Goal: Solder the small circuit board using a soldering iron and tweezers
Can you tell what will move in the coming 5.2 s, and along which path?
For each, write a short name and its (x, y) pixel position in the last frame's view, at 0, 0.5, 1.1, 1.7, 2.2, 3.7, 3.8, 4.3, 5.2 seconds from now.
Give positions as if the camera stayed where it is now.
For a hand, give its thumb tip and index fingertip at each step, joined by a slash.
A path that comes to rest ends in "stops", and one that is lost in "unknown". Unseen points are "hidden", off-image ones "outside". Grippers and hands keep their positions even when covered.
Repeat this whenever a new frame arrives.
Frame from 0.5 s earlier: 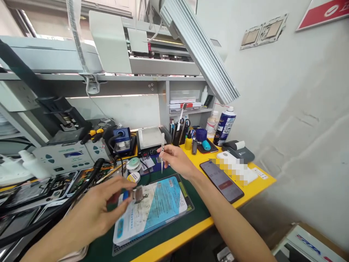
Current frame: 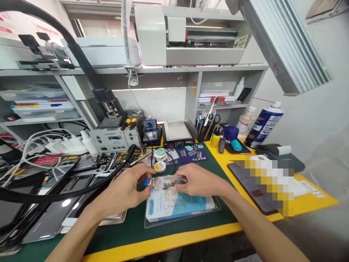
silver metal tweezers: (173, 180) (172, 178) (174, 172) (174, 178) (176, 180) (191, 151) (190, 152) (200, 143) (197, 147)
small blue and silver circuit board: (149, 183) (154, 188) (157, 188) (156, 188) (160, 188) stops
left hand: (148, 185)/(155, 174) (154, 190)/(160, 181) (163, 193)/(166, 184) (155, 190)/(155, 187) (157, 192)/(157, 190) (159, 194)/(160, 188) (159, 196)/(160, 188) (141, 165)/(142, 164) (145, 161)/(142, 160)
right hand: (175, 191)/(181, 190) (177, 188)/(182, 188) (176, 181)/(176, 185) (176, 187)/(178, 187) (177, 185)/(177, 187) (187, 144)/(184, 157) (185, 147)/(183, 159) (189, 144)/(190, 157) (183, 147)/(184, 159)

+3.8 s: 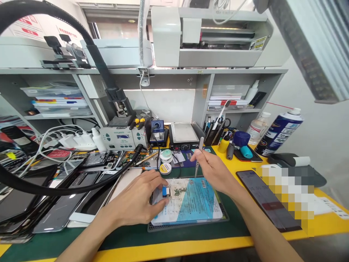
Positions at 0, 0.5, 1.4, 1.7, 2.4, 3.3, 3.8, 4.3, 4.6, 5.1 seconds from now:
silver metal tweezers: (199, 156) (211, 148) (206, 151) (206, 151) (215, 146) (198, 157) (198, 176) stops
gold-handled precision tool: (147, 158) (147, 158) (147, 158) (147, 158) (144, 155) (126, 154) (152, 168) (156, 170) (159, 172) (160, 173)
left hand: (165, 199)/(167, 191) (148, 166)/(149, 165) (152, 161)/(148, 160) (153, 161)/(150, 160) (145, 155)/(142, 157) (146, 164)/(146, 166) (163, 180)/(168, 180) (165, 186)/(171, 185) (166, 188)/(172, 186) (166, 188)/(172, 187)
right hand: (195, 151)/(192, 163) (199, 148)/(199, 162) (193, 151)/(192, 163) (193, 151)/(193, 163) (205, 143)/(201, 156) (184, 161)/(186, 169) (182, 186)/(184, 187) (180, 186)/(183, 190) stops

